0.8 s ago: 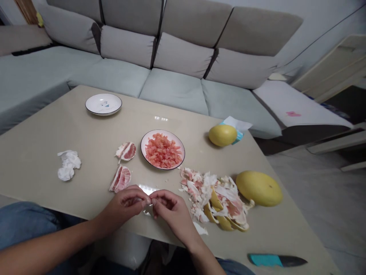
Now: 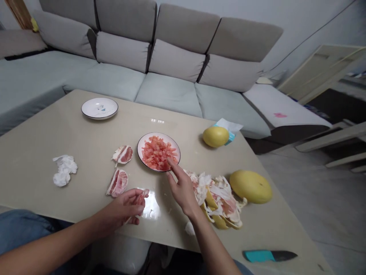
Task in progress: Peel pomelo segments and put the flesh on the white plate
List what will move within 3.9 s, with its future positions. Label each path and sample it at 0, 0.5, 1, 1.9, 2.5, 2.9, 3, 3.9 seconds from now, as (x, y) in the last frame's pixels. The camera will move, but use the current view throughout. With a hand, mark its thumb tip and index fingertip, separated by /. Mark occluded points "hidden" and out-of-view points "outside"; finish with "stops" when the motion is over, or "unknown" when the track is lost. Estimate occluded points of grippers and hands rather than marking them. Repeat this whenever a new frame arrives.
left hand: (147, 205)/(149, 198) (147, 221)/(148, 201) (148, 221)/(149, 202) (145, 214)/(143, 194) (147, 214)/(142, 193) (143, 212)/(143, 196) stops
right hand: (168, 171)/(166, 160) (149, 195)/(148, 203) (154, 194)/(153, 205) (209, 189)/(207, 190) (145, 207)/(143, 207) (143, 208)/(142, 209) (144, 207)/(143, 209) (158, 202)/(158, 202)

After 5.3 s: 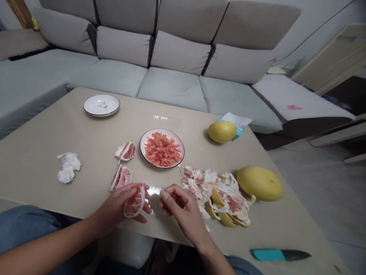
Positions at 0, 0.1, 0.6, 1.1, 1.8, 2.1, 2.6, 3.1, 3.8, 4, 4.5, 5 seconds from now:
pink pomelo segment: (134, 202) (137, 201) (139, 202) (143, 206) (140, 194) (139, 195) (141, 199) (141, 201) (139, 203) (138, 204) (140, 207) (145, 206)
left hand: (138, 186)/(149, 187) (140, 189)/(150, 186) (148, 211)/(146, 199) (147, 214)/(146, 204) (146, 200)/(144, 185) (147, 201)/(146, 187) (149, 206)/(150, 190) (148, 206)/(149, 192) (146, 209)/(147, 208) (144, 209)/(146, 210) (142, 206)/(148, 210) (141, 204)/(144, 207)
right hand: (162, 192)/(164, 203) (164, 192)/(167, 201) (201, 184)/(202, 191) (154, 212)/(151, 205) (152, 209)/(145, 203) (151, 210)/(143, 209) (150, 211)/(148, 217) (145, 209)/(147, 216) (152, 209)/(148, 213) (151, 210)/(146, 212) (150, 209)/(145, 213) (155, 199)/(153, 201)

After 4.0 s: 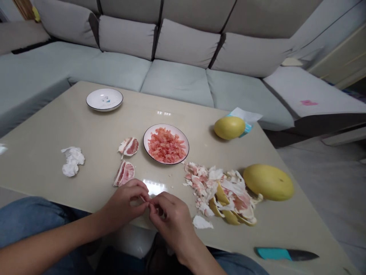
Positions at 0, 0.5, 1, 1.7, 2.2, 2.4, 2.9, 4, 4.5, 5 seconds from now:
pink pomelo segment: (141, 199) (143, 202) (148, 201) (150, 202) (148, 209) (147, 207) (145, 204) (149, 206) (149, 205) (150, 198)
left hand: (147, 204)/(150, 205) (146, 202)/(151, 205) (144, 199)/(147, 203) (155, 204)/(157, 203) (154, 222)/(154, 209) (152, 219)/(153, 206) (151, 215)/(149, 202) (151, 215)/(147, 206) (147, 208)/(146, 208) (153, 219)/(154, 188)
right hand: (155, 205)/(149, 208) (153, 204)/(149, 208) (158, 195)/(157, 197) (157, 192)/(155, 197) (160, 190)/(159, 198) (163, 188)/(161, 197) (151, 206)/(153, 188) (158, 197)/(156, 204) (161, 194)/(158, 204) (157, 194)/(152, 198)

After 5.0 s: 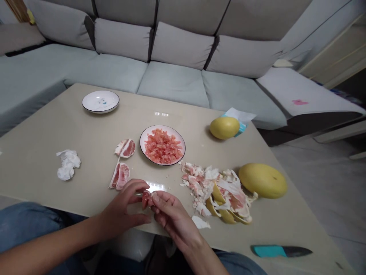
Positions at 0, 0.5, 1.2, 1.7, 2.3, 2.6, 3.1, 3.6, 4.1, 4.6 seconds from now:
pink pomelo segment: (146, 200) (140, 209) (128, 191) (132, 191) (133, 177) (154, 145) (148, 170) (140, 194) (141, 196) (139, 199)
left hand: (149, 221)/(150, 190) (145, 197)/(152, 200) (134, 178)/(140, 182) (148, 199)/(143, 195) (149, 181)/(144, 179) (167, 151)/(163, 147) (158, 176)/(158, 165) (147, 200)/(152, 188) (148, 203)/(153, 191) (144, 197)/(150, 187)
right hand: (152, 196)/(148, 200) (156, 199)/(157, 205) (161, 195)/(161, 201) (148, 199)/(148, 203) (187, 178)/(182, 173) (198, 180)/(189, 170) (179, 182)/(175, 175) (151, 200)/(150, 206) (150, 199)/(150, 207) (157, 205)/(157, 212)

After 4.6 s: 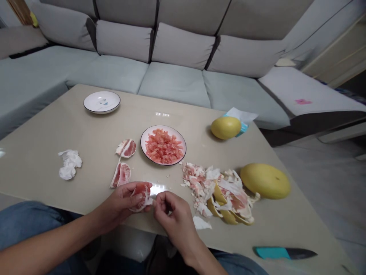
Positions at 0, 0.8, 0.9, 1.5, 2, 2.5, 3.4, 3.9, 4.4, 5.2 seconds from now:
pink pomelo segment: (140, 198) (141, 199) (142, 200) (143, 206) (141, 207) (141, 201) (134, 198) (132, 196) (132, 199) (134, 198)
left hand: (144, 196)/(151, 187) (151, 203)/(149, 192) (151, 204)/(146, 198) (149, 210)/(148, 209) (149, 210)/(148, 210) (148, 207)/(145, 203) (145, 205)/(148, 202) (144, 199)/(145, 200) (145, 203)/(146, 204) (145, 196)/(148, 204)
right hand: (157, 204)/(157, 211) (190, 186)/(192, 191) (192, 184)/(192, 186) (149, 211)/(145, 201) (150, 208)/(147, 208) (163, 192)/(161, 192) (147, 207)/(147, 204) (151, 202)/(148, 203) (148, 205)/(146, 205) (149, 203)/(147, 201)

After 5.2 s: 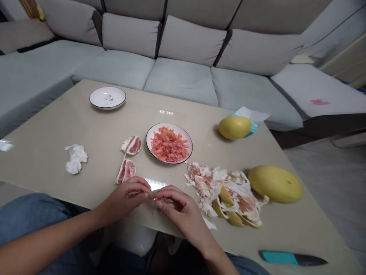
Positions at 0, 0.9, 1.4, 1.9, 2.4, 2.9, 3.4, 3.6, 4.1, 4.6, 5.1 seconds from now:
pink pomelo segment: (140, 196) (142, 206) (144, 205) (144, 209) (144, 205) (145, 196) (147, 198) (147, 197) (148, 200) stops
right hand: (156, 201)/(153, 199) (161, 206)/(153, 199) (157, 201)/(154, 197) (176, 166)/(176, 157) (171, 191)/(168, 194) (160, 197)/(157, 196) (158, 201)/(155, 195) (157, 202)/(154, 196) (155, 204)/(155, 204) (159, 210)/(155, 206) (160, 209)/(160, 207)

